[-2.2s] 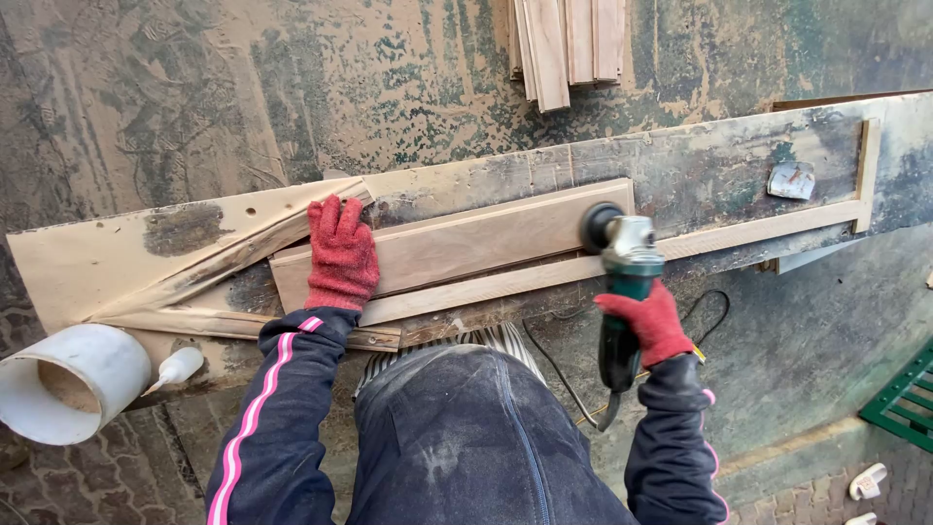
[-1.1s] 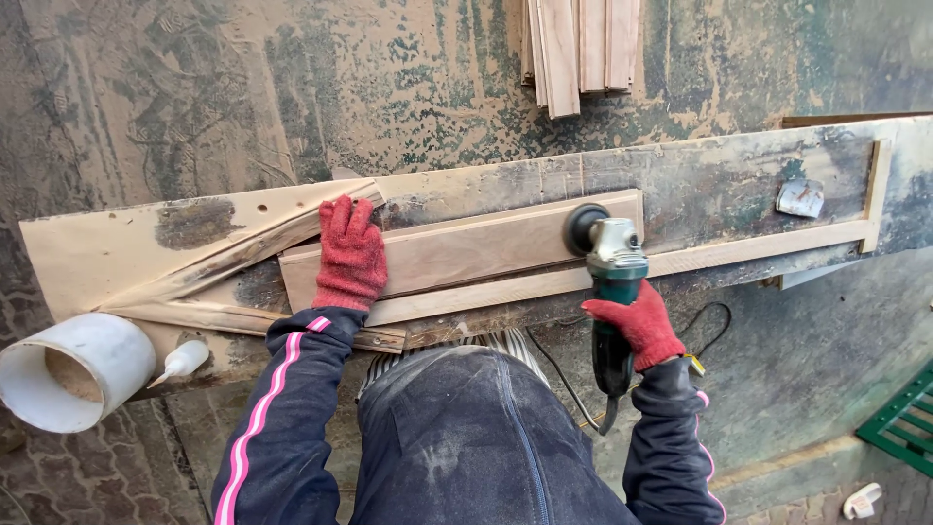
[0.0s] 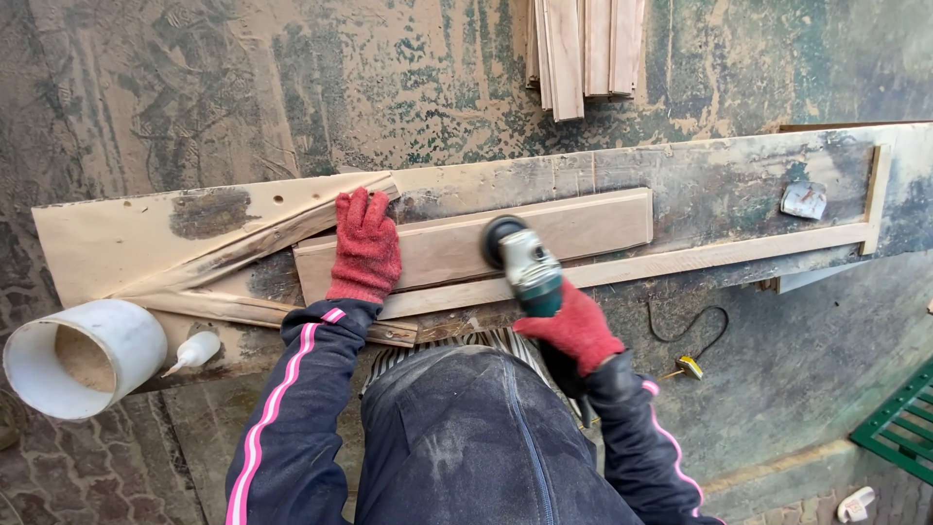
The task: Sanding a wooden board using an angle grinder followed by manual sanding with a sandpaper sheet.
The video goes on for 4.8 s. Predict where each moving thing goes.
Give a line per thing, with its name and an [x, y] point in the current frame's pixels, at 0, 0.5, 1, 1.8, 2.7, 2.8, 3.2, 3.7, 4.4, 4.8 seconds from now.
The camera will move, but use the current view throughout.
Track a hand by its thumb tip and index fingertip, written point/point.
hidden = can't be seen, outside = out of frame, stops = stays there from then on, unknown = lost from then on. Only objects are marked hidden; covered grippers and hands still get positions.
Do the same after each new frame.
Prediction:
green angle grinder: [538, 289] [594, 283] [510, 301] [541, 294] [585, 271] [566, 278] [702, 262] [738, 364] [643, 300] [629, 281]
wide grooved wooden board: [475, 245] [477, 242] [482, 237] [485, 231] [482, 229] [484, 226] [483, 225] [487, 220] [472, 224] [471, 237]
left hand: [394, 229]/[390, 224] [394, 229]/[391, 224] [394, 228]/[389, 223] [395, 222]/[389, 221] [393, 216]/[387, 213] [392, 217]/[387, 214] [394, 220]/[387, 217] [500, 247]/[483, 187] [433, 208]/[415, 206] [435, 220]/[424, 222]
right hand: [504, 330]/[534, 292] [561, 309]/[586, 288] [484, 337]/[513, 290] [514, 327]/[538, 289] [563, 308]/[584, 273] [547, 314]/[568, 272] [669, 274]/[686, 266] [713, 375]/[713, 341] [605, 322]/[629, 289] [591, 299]/[617, 277]

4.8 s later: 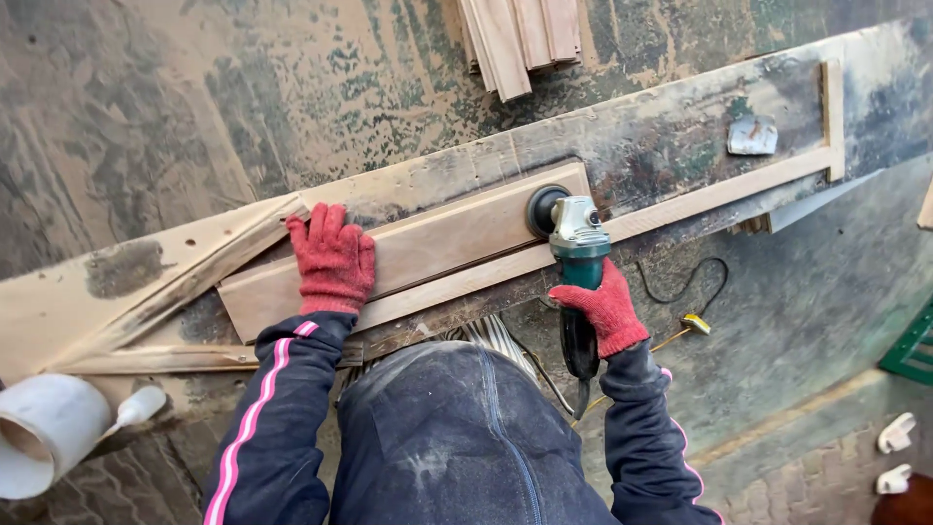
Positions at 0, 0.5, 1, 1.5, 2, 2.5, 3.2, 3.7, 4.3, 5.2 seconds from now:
green angle grinder: [580, 270] [544, 290] [562, 287] [500, 310] [602, 273] [467, 307] [595, 250] [505, 296] [653, 278] [633, 249]
left hand: [367, 241]/[356, 244] [367, 238]/[361, 240] [370, 238]/[363, 237] [371, 238]/[362, 236] [370, 238]/[361, 238] [368, 240]/[359, 238] [370, 239]/[361, 236] [372, 240]/[362, 235] [381, 246]/[369, 230] [446, 250]/[417, 201]
right hand: [542, 295]/[570, 267] [505, 322]/[537, 287] [526, 317]/[555, 285] [478, 348]/[505, 299] [570, 296]/[595, 271] [447, 347]/[469, 287] [561, 269]/[587, 246] [481, 334]/[505, 287] [623, 292]/[640, 277] [603, 264]/[623, 247]

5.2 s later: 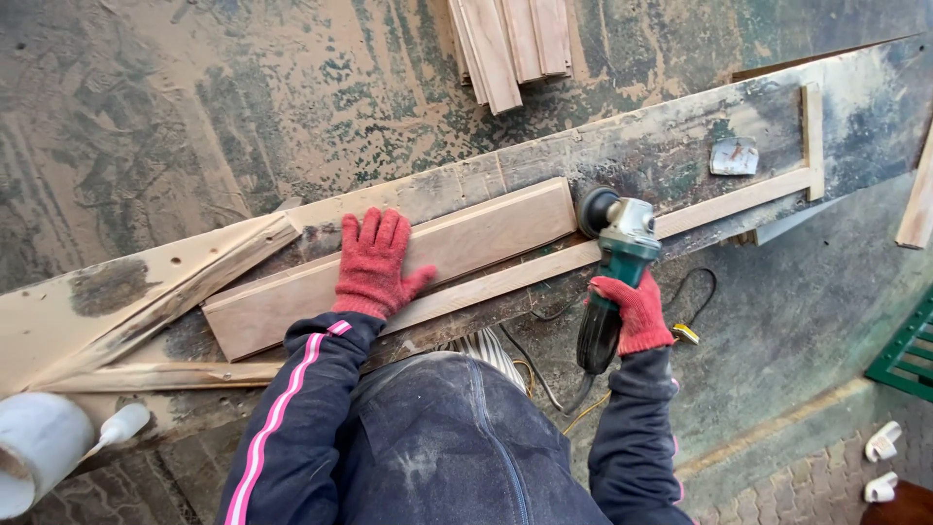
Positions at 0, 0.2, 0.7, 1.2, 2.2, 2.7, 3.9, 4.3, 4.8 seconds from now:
green angle grinder: [620, 267] [638, 293] [681, 361] [673, 359] [629, 368] [517, 329] [385, 332] [504, 285] [414, 312]
wide grooved wooden board: [394, 267] [400, 261] [490, 145] [448, 262] [387, 274] [397, 271] [377, 272] stops
left hand: [435, 269]/[405, 221] [444, 271]/[398, 237] [510, 161]/[488, 170] [413, 277]/[427, 268] [369, 263]/[361, 241] [288, 269]/[272, 277] stops
right hand: [591, 282]/[610, 265] [613, 311]/[623, 297] [658, 387]/[669, 340] [657, 385]/[660, 334] [608, 399]/[615, 345] [487, 365]/[513, 331] [358, 378]/[393, 319] [474, 312]/[503, 283] [389, 358]/[422, 310]

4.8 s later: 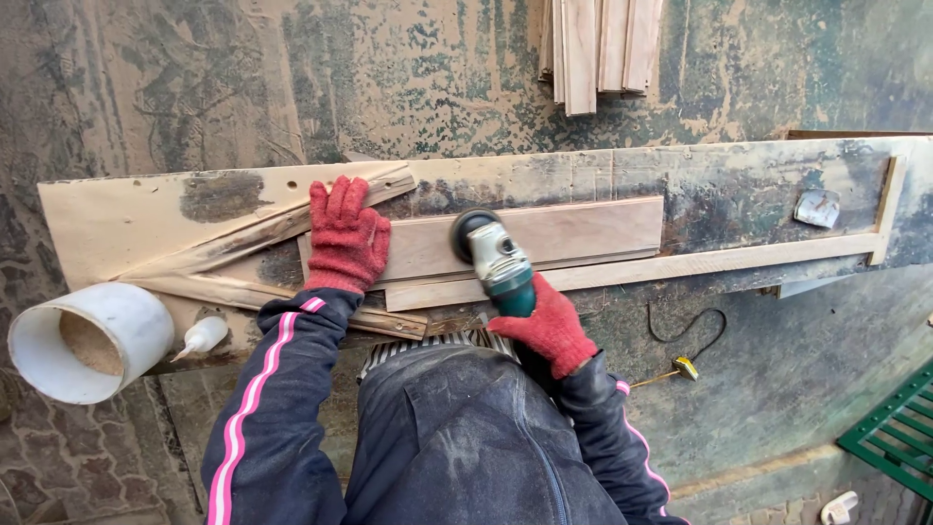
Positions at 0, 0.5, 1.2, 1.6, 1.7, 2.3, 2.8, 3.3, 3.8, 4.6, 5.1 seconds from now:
green angle grinder: [509, 287] [668, 272] [621, 263] [644, 272] [603, 275] [645, 273] [587, 274] [520, 279] [566, 293] [573, 289] [513, 279]
right hand: [481, 326]/[511, 287] [636, 284]/[661, 271] [584, 285]/[606, 265] [610, 287]/[632, 269] [567, 306]/[591, 278] [605, 292]/[629, 271] [553, 303]/[576, 274] [488, 320]/[517, 280] [533, 326]/[560, 298] [537, 313]/[564, 291] [498, 323]/[518, 272]

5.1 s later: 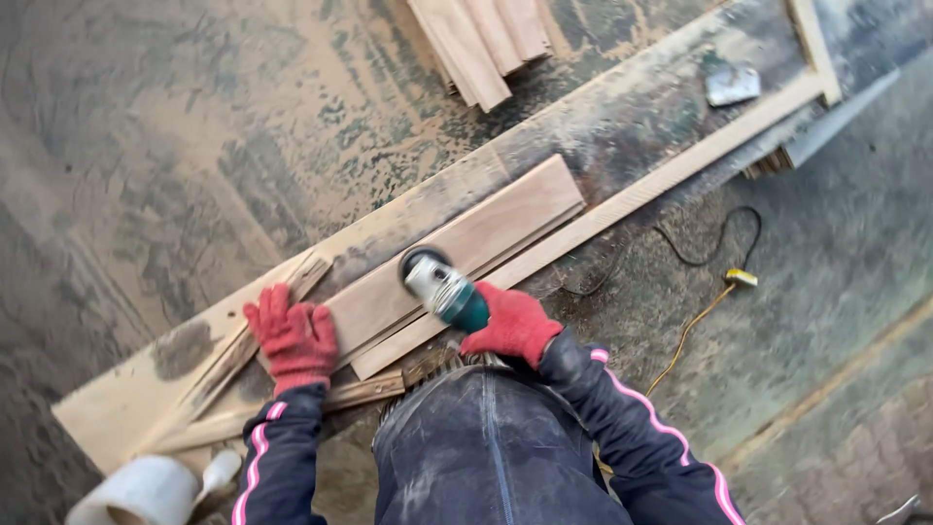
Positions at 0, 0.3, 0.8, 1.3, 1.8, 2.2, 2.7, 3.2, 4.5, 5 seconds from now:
green angle grinder: [461, 303] [597, 220] [522, 283] [499, 264] [507, 263] [567, 237] [491, 295] [541, 237] [698, 303] [635, 337]
wide grooved wooden board: [437, 270] [424, 265] [423, 264] [423, 263] [421, 268] [419, 267] [424, 267] [422, 262] [437, 273] [437, 273]
left hand: [326, 308]/[311, 311] [326, 310]/[311, 312] [324, 307]/[308, 309] [323, 306]/[308, 309] [321, 308]/[305, 310] [322, 308]/[306, 309] [320, 309]/[305, 310] [323, 309]/[308, 311] [601, 314]/[602, 275] [596, 347]/[604, 312]
right hand: [457, 351]/[468, 294] [562, 251]/[582, 227] [503, 334]/[520, 286] [481, 317]/[498, 271] [488, 313]/[505, 266] [539, 277]/[554, 245] [482, 342]/[492, 291] [518, 287]/[532, 245] [654, 340]/[642, 300] [602, 366]/[604, 310]

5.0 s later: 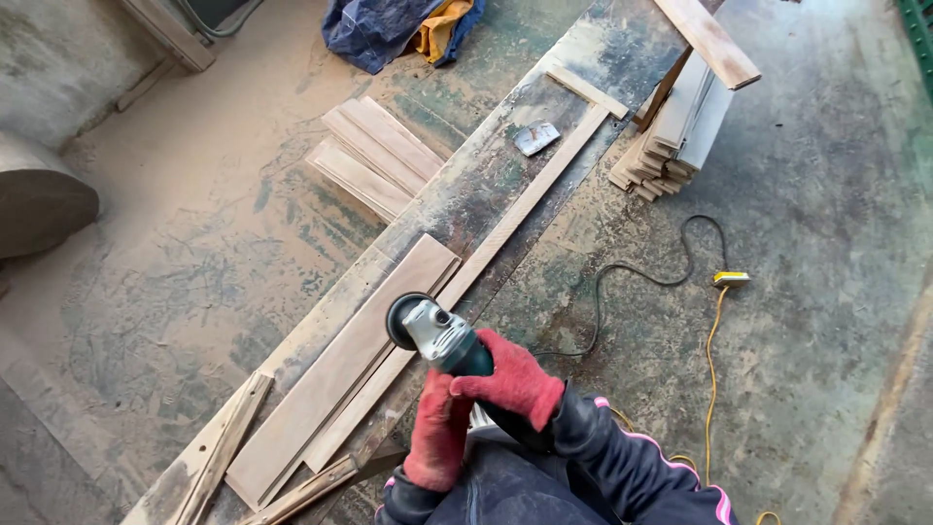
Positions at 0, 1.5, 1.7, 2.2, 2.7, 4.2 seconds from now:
green angle grinder: [461, 354] [607, 100] [599, 97] stops
wide grooved wooden board: [347, 369] [347, 369] [347, 369] [347, 369] [347, 369] [432, 270]
small folded sandpaper sheet: [535, 139] [535, 139] [535, 139] [546, 140] [494, 190] hidden
left hand: [457, 378]/[466, 347] [454, 341]/[443, 342] [466, 334]/[453, 334] [450, 364]/[429, 376] [326, 436]/[281, 467] [384, 336]/[360, 319]
right hand: [460, 391]/[464, 346] [607, 145]/[629, 127] [596, 137]/[622, 113] [559, 145]/[547, 134] [508, 195]/[488, 188] [439, 326]/[435, 289]

